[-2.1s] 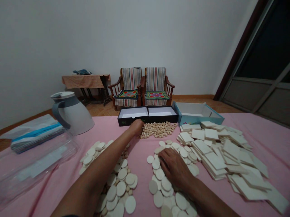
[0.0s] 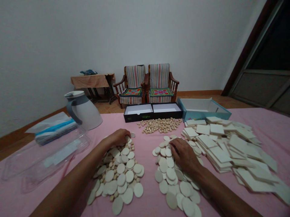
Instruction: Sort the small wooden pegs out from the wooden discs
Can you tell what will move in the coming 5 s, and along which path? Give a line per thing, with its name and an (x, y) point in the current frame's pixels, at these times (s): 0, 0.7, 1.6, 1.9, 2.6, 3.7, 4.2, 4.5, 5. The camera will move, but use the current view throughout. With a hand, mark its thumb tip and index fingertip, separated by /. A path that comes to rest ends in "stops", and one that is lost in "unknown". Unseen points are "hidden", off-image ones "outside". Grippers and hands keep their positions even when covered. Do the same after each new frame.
small pale wooden disc: (132, 136) (134, 133) (145, 121) stops
pale wooden disc: hidden hidden hidden hidden (139, 174) (140, 169) (169, 146) (175, 144) hidden
left hand: (124, 141)/(130, 140) (133, 136)/(134, 133) (135, 146)/(137, 146) (135, 146)/(135, 147) (121, 149)/(122, 150) (123, 153)/(125, 154) stops
right hand: (172, 147)/(169, 147) (172, 147)/(168, 147) (171, 146)/(169, 147) (171, 146)/(169, 147) (147, 167)/(142, 164) (145, 170)/(142, 169) (170, 150)/(167, 146) (175, 147)/(171, 142) (144, 200)/(135, 191)

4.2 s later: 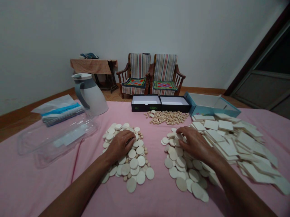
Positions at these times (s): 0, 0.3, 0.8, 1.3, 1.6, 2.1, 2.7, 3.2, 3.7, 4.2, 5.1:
small pale wooden disc: (153, 112) (153, 112) (153, 112) (153, 112) (153, 112) (153, 112) (153, 112) (153, 111) (152, 111) (176, 127) hidden
pale wooden disc: (180, 136) (186, 135) hidden hidden hidden hidden hidden hidden hidden hidden hidden
pale wooden disc: (150, 174) (150, 174) (148, 171) (178, 143) hidden hidden hidden hidden hidden hidden hidden
right hand: (181, 140)/(178, 135) (186, 137)/(181, 133) (156, 180)/(148, 172) (181, 146)/(175, 143) (160, 151)/(153, 149) (148, 153)/(146, 151) (164, 115)/(163, 114) (151, 118)/(151, 114) (152, 113)/(155, 111) (177, 129)/(176, 128) (147, 144)/(144, 143)

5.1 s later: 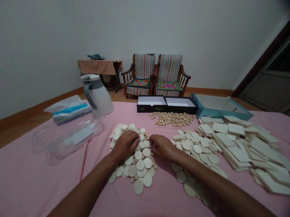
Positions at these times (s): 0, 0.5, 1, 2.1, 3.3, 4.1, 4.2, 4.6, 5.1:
left hand: (139, 139)/(140, 140) (139, 138)/(140, 140) (139, 138)/(140, 140) (139, 138)/(141, 139) (131, 138)/(136, 138) stops
right hand: (153, 146)/(150, 144) (159, 145)/(155, 144) (175, 128)/(170, 127) (161, 124)/(158, 121) (144, 139)/(140, 139) (146, 136)/(143, 135) (146, 136)/(144, 136) (154, 129)/(152, 127) (164, 124)/(162, 123)

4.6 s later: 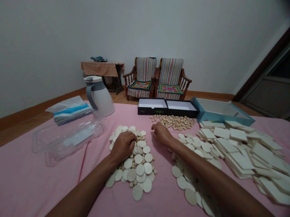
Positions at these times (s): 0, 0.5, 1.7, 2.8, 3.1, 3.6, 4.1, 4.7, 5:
right hand: (155, 132)/(152, 130) (165, 127)/(163, 126) (149, 139)/(147, 136) (147, 136)/(142, 135) (146, 140)/(143, 139) (157, 127)/(153, 125) (142, 139)/(138, 139) (142, 133)/(137, 130) (145, 132)/(142, 129)

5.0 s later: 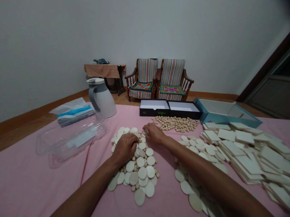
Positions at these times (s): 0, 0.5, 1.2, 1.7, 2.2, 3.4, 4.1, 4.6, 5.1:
small pale wooden disc: (145, 132) (149, 132) (181, 139) hidden hidden hidden hidden hidden hidden
pale wooden disc: (150, 152) (150, 152) (150, 152) (150, 152) (170, 146) hidden hidden hidden hidden
small wooden peg: hidden hidden hidden hidden hidden hidden (162, 129) (148, 123) (148, 123)
left hand: (134, 144)/(139, 144) (134, 144)/(139, 144) (134, 143)/(140, 144) (142, 149)/(146, 150) (142, 149)/(145, 150) (143, 149)/(145, 150) (143, 148)/(145, 149) (143, 148)/(145, 149) (141, 145)/(143, 146)
right hand: (147, 133)/(144, 131) (150, 135)/(146, 131) (184, 144)/(179, 139) (163, 154)/(155, 152) (175, 152)/(167, 147) (188, 154)/(181, 151) (165, 132)/(162, 130) (152, 153)/(149, 150) (161, 133)/(159, 131)

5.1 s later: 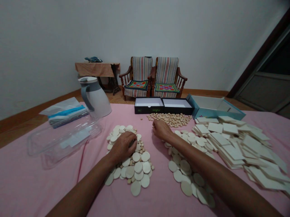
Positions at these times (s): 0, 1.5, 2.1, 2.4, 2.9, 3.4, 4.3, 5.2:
right hand: (155, 129)/(153, 127) (146, 147)/(142, 147) (147, 148)/(144, 147) (151, 127)/(148, 126) (143, 126)/(139, 125) (152, 153)/(147, 152) (151, 147)/(146, 146) (147, 145)/(143, 143)

